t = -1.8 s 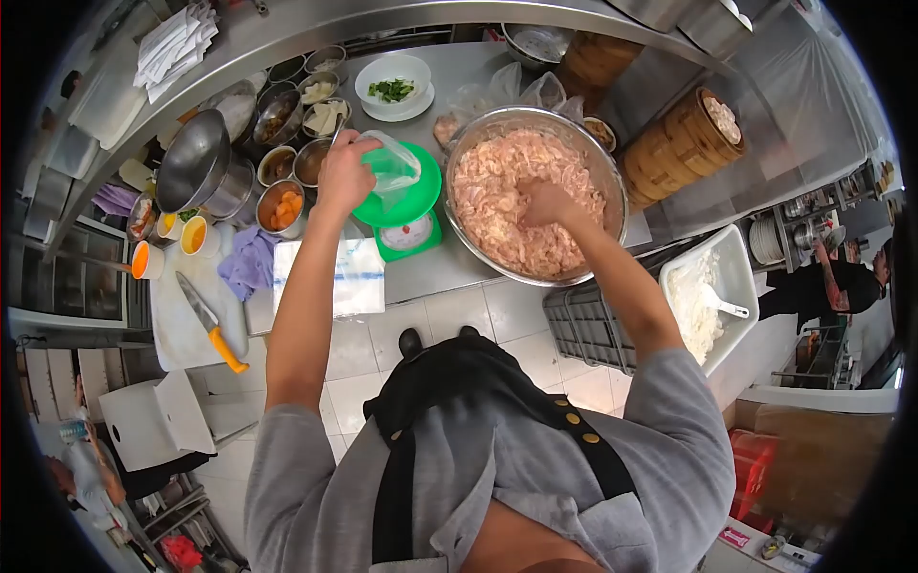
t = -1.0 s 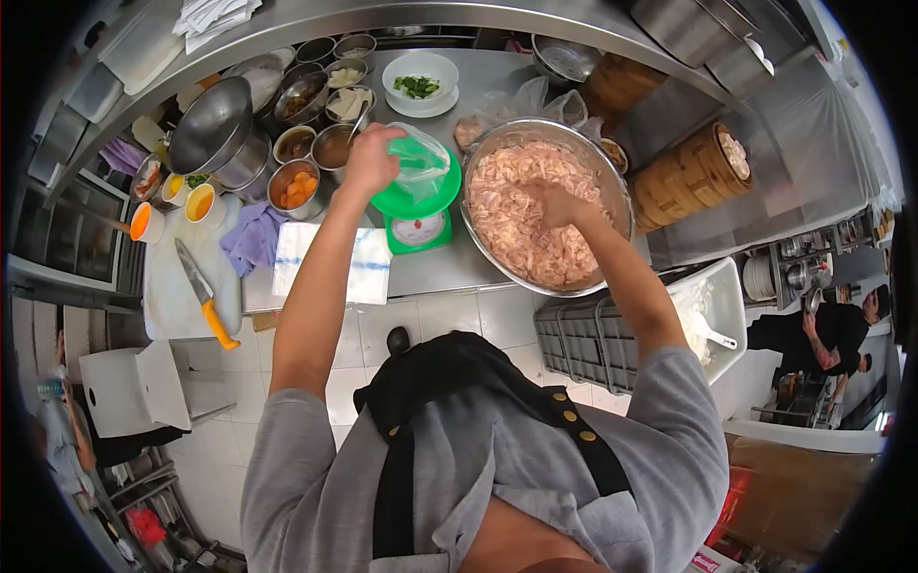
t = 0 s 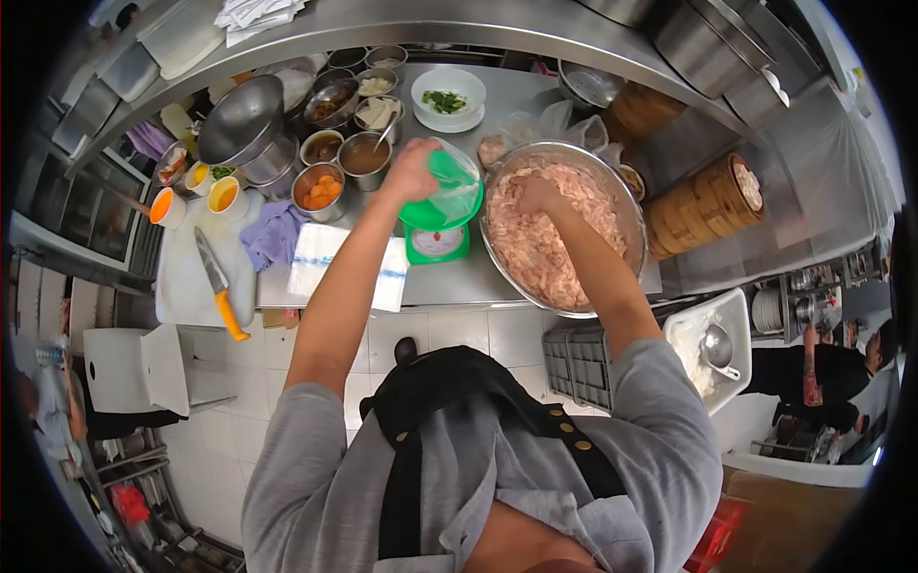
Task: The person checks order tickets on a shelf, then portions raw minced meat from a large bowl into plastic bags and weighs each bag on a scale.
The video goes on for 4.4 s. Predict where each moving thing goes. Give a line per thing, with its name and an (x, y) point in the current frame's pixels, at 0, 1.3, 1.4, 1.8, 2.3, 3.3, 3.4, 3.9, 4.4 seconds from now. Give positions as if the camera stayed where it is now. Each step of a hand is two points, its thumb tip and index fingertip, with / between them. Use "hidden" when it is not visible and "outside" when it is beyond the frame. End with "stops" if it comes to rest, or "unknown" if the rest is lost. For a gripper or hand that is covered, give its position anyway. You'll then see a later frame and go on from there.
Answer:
left hand: (427, 172)/(438, 142) (461, 163)/(449, 134) (459, 163)/(444, 132) (443, 174)/(446, 136) (446, 182)/(449, 149) (434, 180)/(439, 129) (433, 180)/(436, 132) (444, 181)/(455, 144) (429, 171)/(437, 133)
right hand: (513, 209)/(509, 184) (449, 124)/(439, 113) (457, 127)/(447, 120) (527, 216)/(520, 191) (566, 187)/(560, 176) (475, 149)/(471, 143) (515, 180)/(515, 176) (449, 180)/(448, 174) (445, 135)/(445, 129)

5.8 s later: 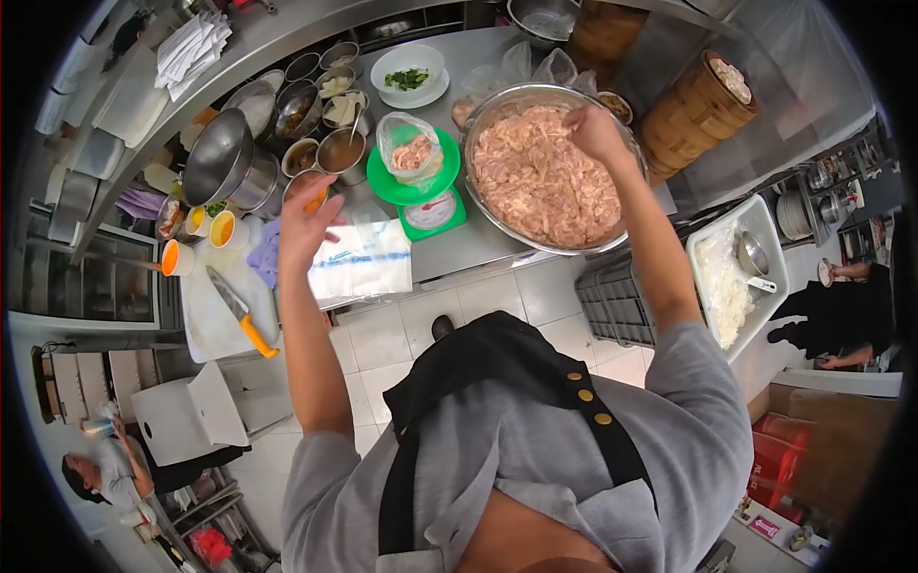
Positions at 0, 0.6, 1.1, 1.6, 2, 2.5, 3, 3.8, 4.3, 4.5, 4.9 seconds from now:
purple cloth: (265, 255) (265, 255) (265, 255) (265, 255) (265, 255) (265, 255) (265, 255) (265, 255) (281, 242) (282, 251) (273, 249)
left hand: (338, 195)/(335, 173) (381, 366)/(379, 355) (403, 427)/(403, 425) (386, 407)/(386, 401) (352, 328)/(346, 317) (395, 152)/(394, 165) (403, 339)/(400, 347) (303, 310)/(290, 294) (291, 263)/(284, 253) (272, 238)/(262, 229) (374, 329)/(377, 318)
right hand: (572, 129)/(565, 116) (548, 166)/(552, 158) (538, 108)/(532, 104) (405, 136)/(397, 130) (558, 152)/(540, 143) (578, 192)/(568, 173) (497, 169)/(491, 165) (506, 164)/(500, 163) (570, 215)/(565, 211) (556, 215)/(556, 205) (576, 183)/(576, 181)

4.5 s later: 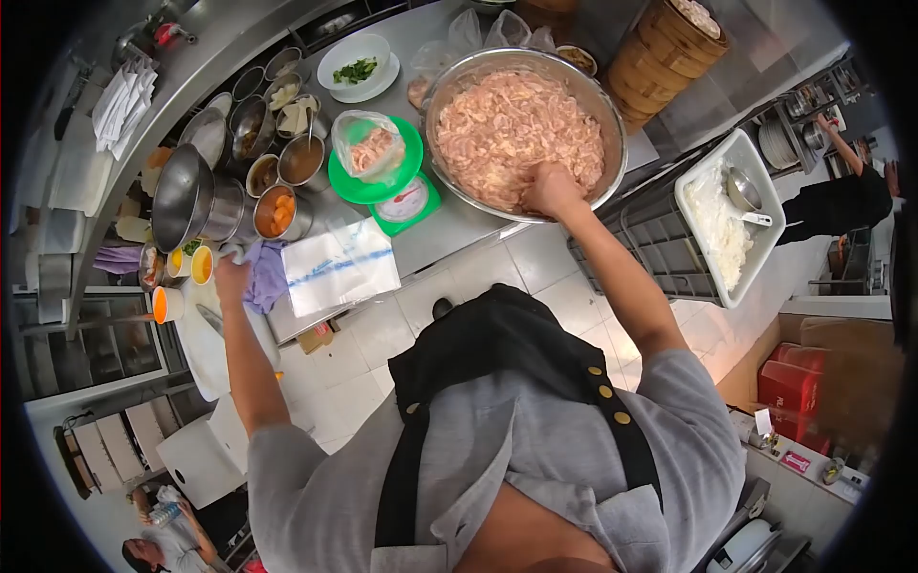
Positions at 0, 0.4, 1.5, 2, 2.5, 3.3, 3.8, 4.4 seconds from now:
clear plastic bag: (369, 148) (369, 148) (369, 148) (369, 148) (369, 148) (369, 148) (352, 81) (384, 110)
left hand: (251, 264)/(240, 257) (370, 335)/(371, 323) (393, 379)/(394, 379) (401, 394)/(406, 393) (397, 383)/(399, 382) (353, 188)/(351, 191) (348, 47)/(351, 46) (251, 271)/(240, 271)
right hand: (534, 182)/(532, 172) (548, 147)/(548, 145) (430, 87)/(426, 82) (514, 184)/(507, 182) (473, 121)/(471, 117) (536, 137)/(530, 127) (578, 171)/(576, 155) (569, 163)/(561, 143)

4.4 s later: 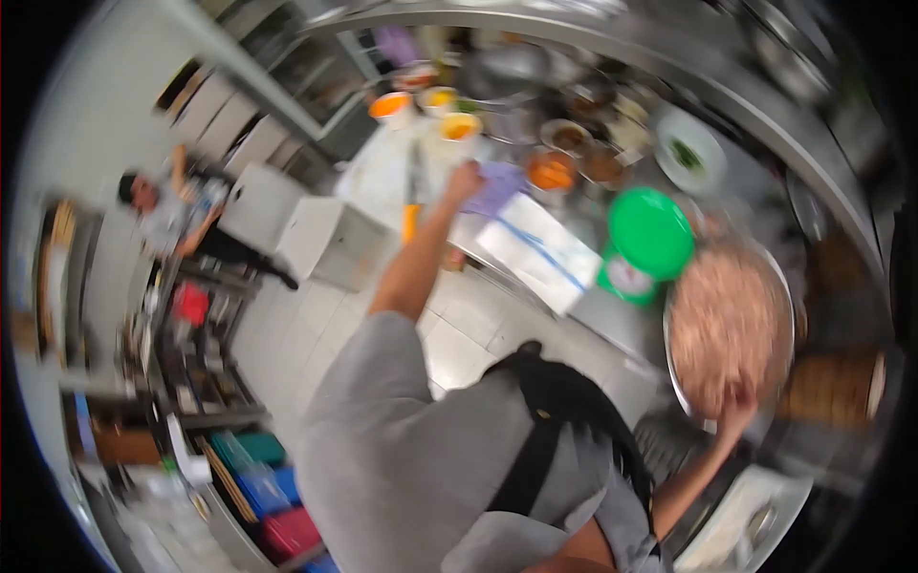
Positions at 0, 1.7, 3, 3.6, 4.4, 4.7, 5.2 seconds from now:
clear plastic bag: hidden (545, 236) (593, 249) (571, 282) (593, 334) (596, 333) (621, 314)
left hand: (488, 177)/(480, 166) (531, 218)/(531, 219) (582, 244)/(582, 232) (567, 267)/(568, 264) (594, 292)/(599, 303) (595, 307)/(598, 308) (588, 281)/(597, 290)
right hand: (728, 384)/(739, 367) (716, 353)/(725, 335) (673, 317)/(681, 301) (665, 331)/(670, 319) (604, 319)/(622, 307) (601, 328)/(620, 317) (639, 325)/(635, 317)

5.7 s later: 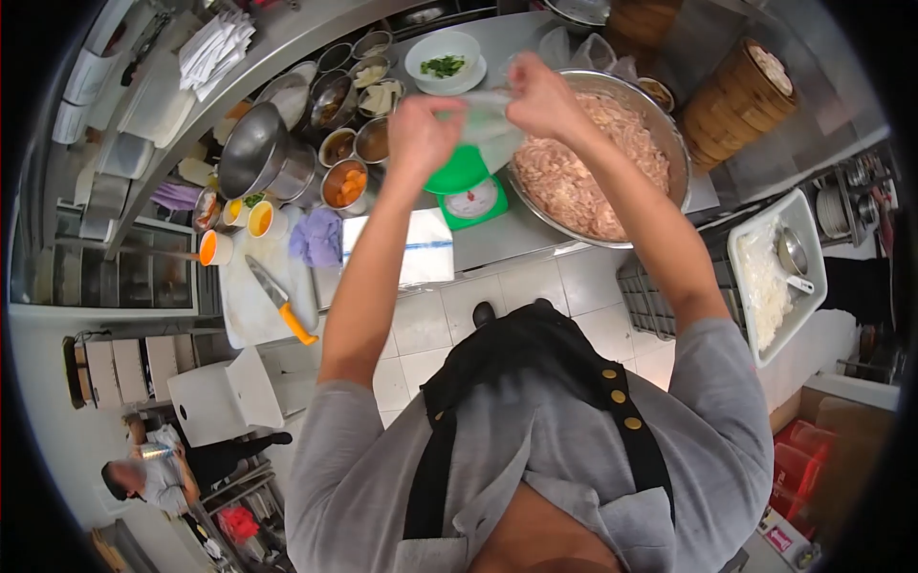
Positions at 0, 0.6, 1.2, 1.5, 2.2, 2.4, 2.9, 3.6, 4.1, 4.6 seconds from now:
clear plastic bag: (485, 126) (432, 136) (434, 128) (450, 131) (444, 130) (433, 132) (443, 130) (459, 135) stops
handful of raw meat: hidden hidden hidden hidden hidden hidden (623, 154) (452, 98) hidden hidden
left hand: (454, 121)/(466, 109) (418, 144)/(412, 110) (415, 141)/(417, 98) (433, 145)/(442, 104) (429, 143)/(435, 106) (424, 145)/(429, 110) (429, 139)/(432, 105) (452, 130)/(432, 90) (461, 130)/(431, 89) (443, 140)/(445, 100)
right hand: (517, 97)/(520, 70) (566, 191)/(561, 165) (601, 151)/(595, 129) (567, 157)/(571, 139) (623, 185)/(602, 150) (622, 173)/(609, 148) (622, 162)/(612, 143) (444, 60)/(433, 70) (484, 85)/(472, 85) (583, 176)/(578, 165)

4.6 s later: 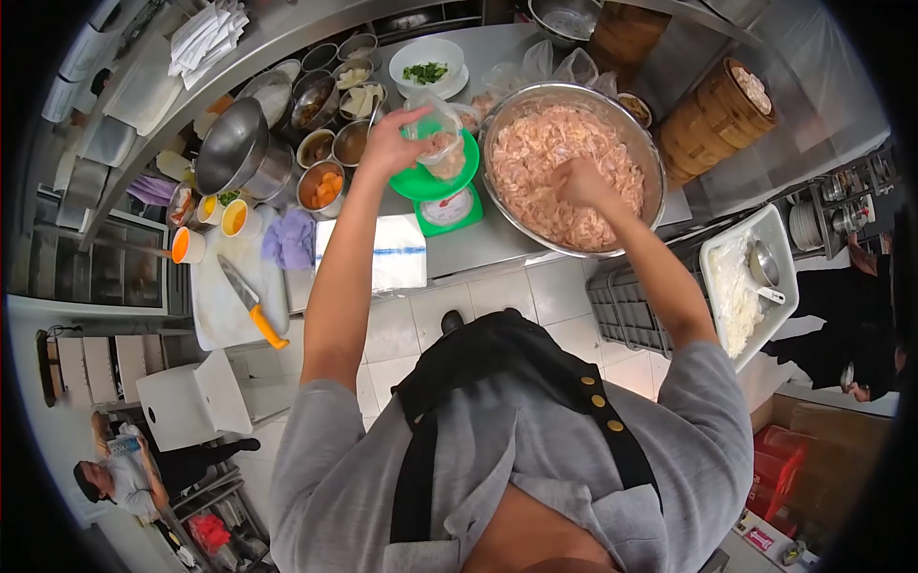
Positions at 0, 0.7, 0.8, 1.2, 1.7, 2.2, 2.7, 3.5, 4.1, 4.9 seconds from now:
clear plastic bag: (438, 138) (427, 146) (425, 148) (426, 144) (432, 146) (421, 155) (417, 152) (422, 145) stops
handful of raw meat: hidden hidden (569, 141) (564, 81) (484, 39) (419, 133) hidden hidden hidden hidden
left hand: (424, 145)/(429, 106) (418, 145)/(427, 113) (413, 146)/(423, 113) (409, 137)/(420, 102) (438, 143)/(434, 104) (410, 142)/(412, 103) (409, 150)/(412, 115) (411, 147)/(400, 118) (363, 137)/(381, 95) (380, 156)/(364, 125)
right hand: (559, 187)/(554, 176) (569, 161)/(564, 155) (574, 135)/(570, 129) (566, 70)/(563, 63) (494, 12)/(493, 11) (411, 118)/(407, 116) (504, 129)/(494, 121) (558, 176)/(549, 152) (588, 192)/(585, 169) (589, 184)/(587, 166)

